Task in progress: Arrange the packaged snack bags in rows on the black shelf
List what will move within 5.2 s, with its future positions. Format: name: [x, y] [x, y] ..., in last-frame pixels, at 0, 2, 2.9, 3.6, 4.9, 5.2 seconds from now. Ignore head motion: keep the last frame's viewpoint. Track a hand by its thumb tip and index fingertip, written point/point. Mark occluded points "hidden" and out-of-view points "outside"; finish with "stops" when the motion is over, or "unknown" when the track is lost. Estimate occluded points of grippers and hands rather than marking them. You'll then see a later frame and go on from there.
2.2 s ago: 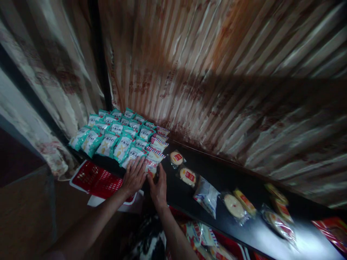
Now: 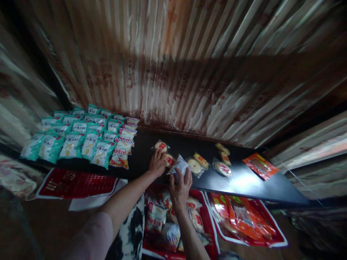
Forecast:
white and red snack bag with striped edge: [180, 167] [163, 177] [164, 182] [156, 177] [154, 170] [152, 169]
round rice cracker pack with red label: [160, 147] [167, 152] stops
round rice cracker pack with red label: [170, 160] [172, 170] stops
right hand: [173, 176]/[176, 169] [169, 179]/[169, 178] [173, 183]/[172, 189] [162, 189]/[160, 180] [156, 181]/[161, 177] [156, 179]/[163, 173]

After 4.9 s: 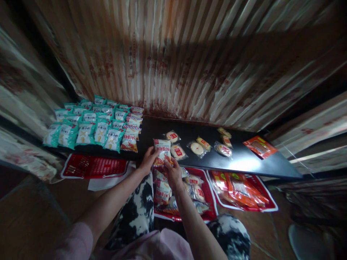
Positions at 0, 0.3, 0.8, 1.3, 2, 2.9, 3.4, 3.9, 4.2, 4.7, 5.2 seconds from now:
white and red snack bag with striped edge: [162, 152] [159, 152] [158, 148] [159, 142] [152, 140] [150, 138] [156, 133] [154, 127] [153, 124] [152, 120] [150, 117]
left hand: [160, 150]/[159, 147] [158, 151]/[156, 149] [156, 150]/[154, 147] [156, 148]/[155, 143] [158, 141]/[154, 141] [155, 139]/[153, 139] [157, 138]/[154, 133] [156, 140]/[156, 135] [153, 136]/[155, 132] [153, 130]/[154, 127] [152, 127]/[153, 124]
right hand: [165, 159]/[168, 157] [164, 158]/[170, 155] [163, 155]/[165, 153] [165, 151]/[170, 147] [158, 161]/[156, 149] [155, 154]/[159, 146] [156, 145]/[162, 138] unknown

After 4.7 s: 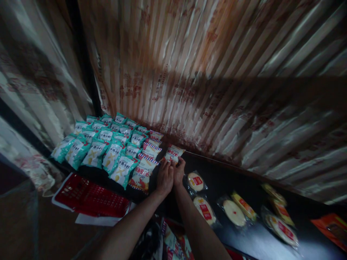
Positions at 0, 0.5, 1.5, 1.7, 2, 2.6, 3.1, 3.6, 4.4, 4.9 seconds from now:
white and red snack bag with striped edge: [173, 155] [170, 150] [167, 146] [168, 147] [167, 146] [168, 146] [167, 146] [168, 146] [167, 149] [167, 149]
left hand: [171, 167]/[172, 162] [170, 163]/[171, 157] [170, 158]/[172, 152] [169, 158]/[170, 153] [168, 160]/[171, 155] [169, 159]/[171, 155] [168, 157]/[169, 154] [168, 158]/[169, 155] [186, 205]/[190, 198] outside
right hand: [174, 160]/[178, 158] [172, 156]/[175, 153] [169, 154]/[170, 150] [169, 154]/[171, 150] [169, 156]/[173, 151] [169, 157]/[173, 152] [169, 156]/[171, 151] [169, 158]/[170, 152] [198, 202]/[194, 190] outside

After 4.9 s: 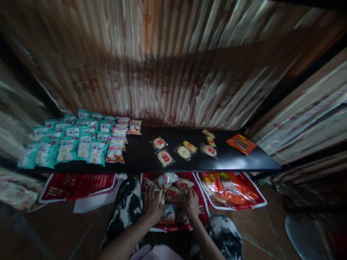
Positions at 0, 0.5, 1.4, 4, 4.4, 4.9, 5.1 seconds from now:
white and red snack bag with striped edge: [156, 194] [152, 197] [151, 196] [160, 197] [163, 192] [168, 187] [168, 190]
left hand: [160, 205]/[161, 192] [148, 203]/[151, 188] [146, 202]/[149, 188] [157, 189]/[157, 187] [162, 188]/[161, 183] [167, 187]/[165, 186] [165, 186]/[164, 185]
right hand: [185, 194]/[185, 187] [177, 203]/[178, 194] [175, 206]/[174, 196] [165, 194]/[165, 193] [170, 181]/[168, 184] [173, 174]/[172, 177] [176, 173]/[174, 178]

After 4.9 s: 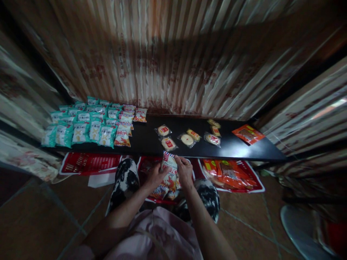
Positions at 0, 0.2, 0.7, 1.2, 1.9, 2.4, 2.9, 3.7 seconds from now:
white and red snack bag with striped edge: [170, 168] [170, 170] [164, 157] [159, 157] [158, 157] [157, 158] [154, 158] [153, 158]
left hand: [169, 167]/[167, 168] [167, 166]/[166, 166] [160, 159]/[161, 158] [153, 157]/[156, 159] [151, 156]/[155, 159] [148, 159]/[149, 156] [154, 154]/[154, 153] [151, 154]/[151, 153]
right hand: [175, 157]/[174, 160] [178, 156]/[176, 161] [170, 161]/[168, 155] [162, 164]/[163, 158] [157, 169]/[164, 158] [160, 172]/[162, 158] [163, 178]/[156, 165] [158, 173]/[159, 163]

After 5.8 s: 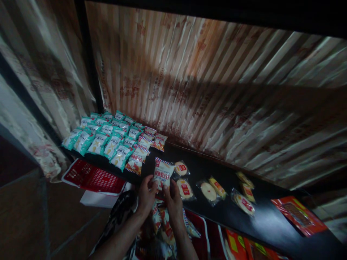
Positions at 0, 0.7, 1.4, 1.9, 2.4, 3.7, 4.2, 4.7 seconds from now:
white and red snack bag with striped edge: [163, 174] [162, 171] [161, 164] [161, 156] [160, 152] [158, 148] stops
left hand: [156, 182]/[154, 177] [154, 177]/[153, 173] [153, 174]/[154, 166] [156, 172]/[158, 162] [157, 169]/[159, 158] [155, 163]/[157, 153] stops
right hand: [166, 186]/[169, 178] [162, 182]/[164, 178] [160, 173]/[162, 170] [160, 164]/[162, 161] [160, 159]/[161, 156] [158, 154]/[161, 152] [161, 150]/[166, 149] [161, 148]/[164, 148]

